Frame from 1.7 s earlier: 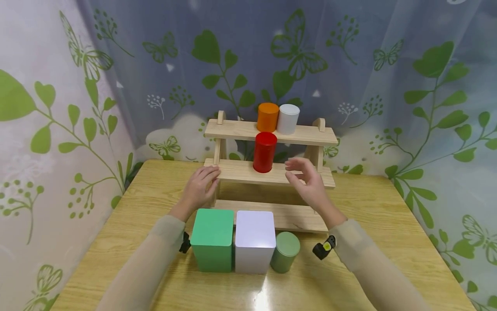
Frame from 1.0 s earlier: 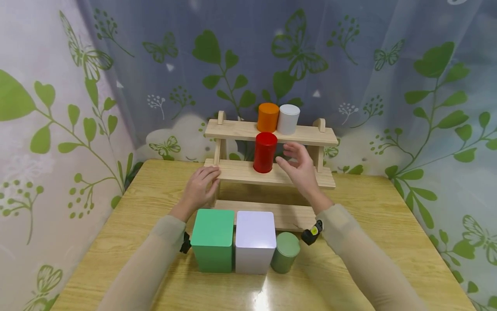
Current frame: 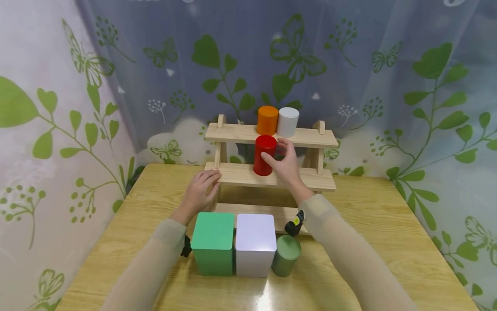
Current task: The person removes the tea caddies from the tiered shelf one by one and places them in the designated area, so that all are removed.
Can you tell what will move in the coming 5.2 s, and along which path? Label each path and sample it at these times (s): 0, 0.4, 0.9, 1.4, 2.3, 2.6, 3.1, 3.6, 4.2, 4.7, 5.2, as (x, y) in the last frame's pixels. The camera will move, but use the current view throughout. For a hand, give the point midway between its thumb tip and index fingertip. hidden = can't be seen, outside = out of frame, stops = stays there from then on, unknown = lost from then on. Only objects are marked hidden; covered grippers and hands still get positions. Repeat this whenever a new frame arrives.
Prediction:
red cylindrical tea caddy: (265, 155) (265, 156) (265, 156) (266, 157) (270, 164) (273, 166) (280, 167) (289, 174) (301, 187) (312, 197) (317, 209)
right hand: (269, 147) (267, 146) (266, 146) (267, 149) (271, 154) (274, 156) (282, 158) (289, 165) (303, 177) (314, 187) (318, 198)

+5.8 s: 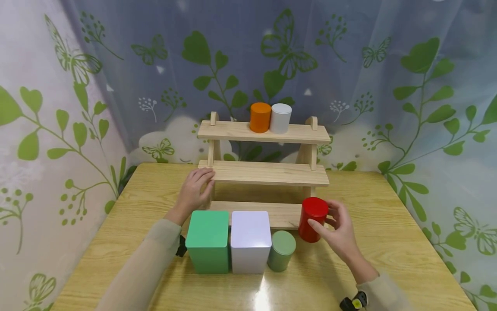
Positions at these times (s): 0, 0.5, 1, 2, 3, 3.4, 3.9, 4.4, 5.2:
red cylindrical tea caddy: (313, 219) (310, 234) (308, 243) (307, 251) stops
right hand: (314, 207) (312, 222) (310, 231) (310, 239) (319, 234) (324, 226) (325, 213) (321, 198) (312, 179)

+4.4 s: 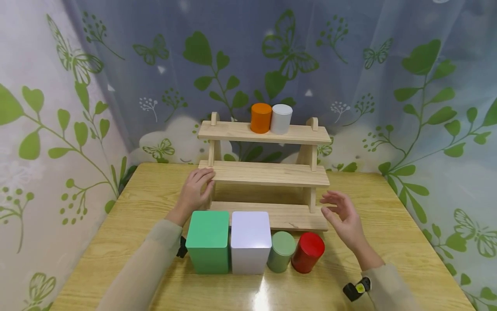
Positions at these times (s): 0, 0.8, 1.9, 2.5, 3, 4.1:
right hand: (322, 199) (313, 180) (300, 154) (295, 135) (291, 124) (281, 114)

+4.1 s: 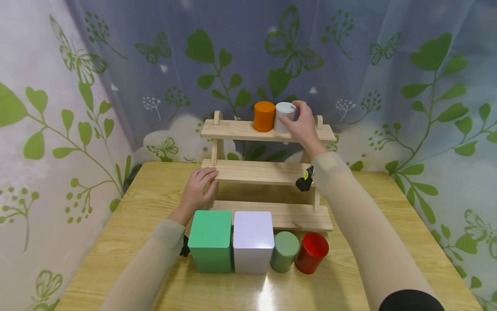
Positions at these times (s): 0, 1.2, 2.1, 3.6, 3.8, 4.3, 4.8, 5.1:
white cylindrical tea caddy: (284, 117) (286, 118) (288, 122) (291, 146) (292, 150) (297, 159) (306, 169) (312, 176)
right hand: (285, 112) (284, 116) (288, 119) (292, 144) (293, 148) (299, 156) (307, 165) (314, 172)

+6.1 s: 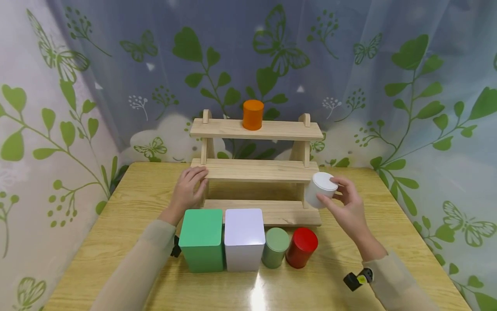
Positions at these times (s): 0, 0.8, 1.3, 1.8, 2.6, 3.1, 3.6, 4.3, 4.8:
white cylindrical tea caddy: (321, 190) (332, 211) (336, 224) (332, 239) (327, 249) stops
right hand: (322, 187) (333, 209) (336, 223) (332, 236) (326, 246) (326, 248) (328, 247) (334, 236) (333, 229)

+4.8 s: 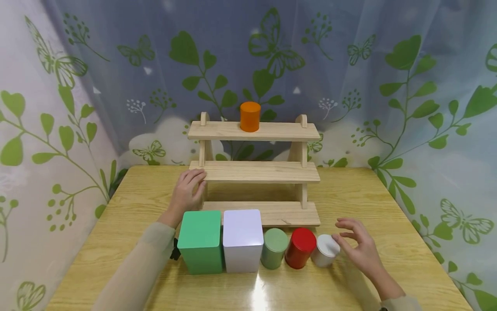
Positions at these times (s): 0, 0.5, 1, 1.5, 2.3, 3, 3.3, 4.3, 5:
right hand: (332, 228) (328, 218) (322, 205) (313, 194) (294, 178) (284, 153) (275, 148) (264, 126) (256, 114)

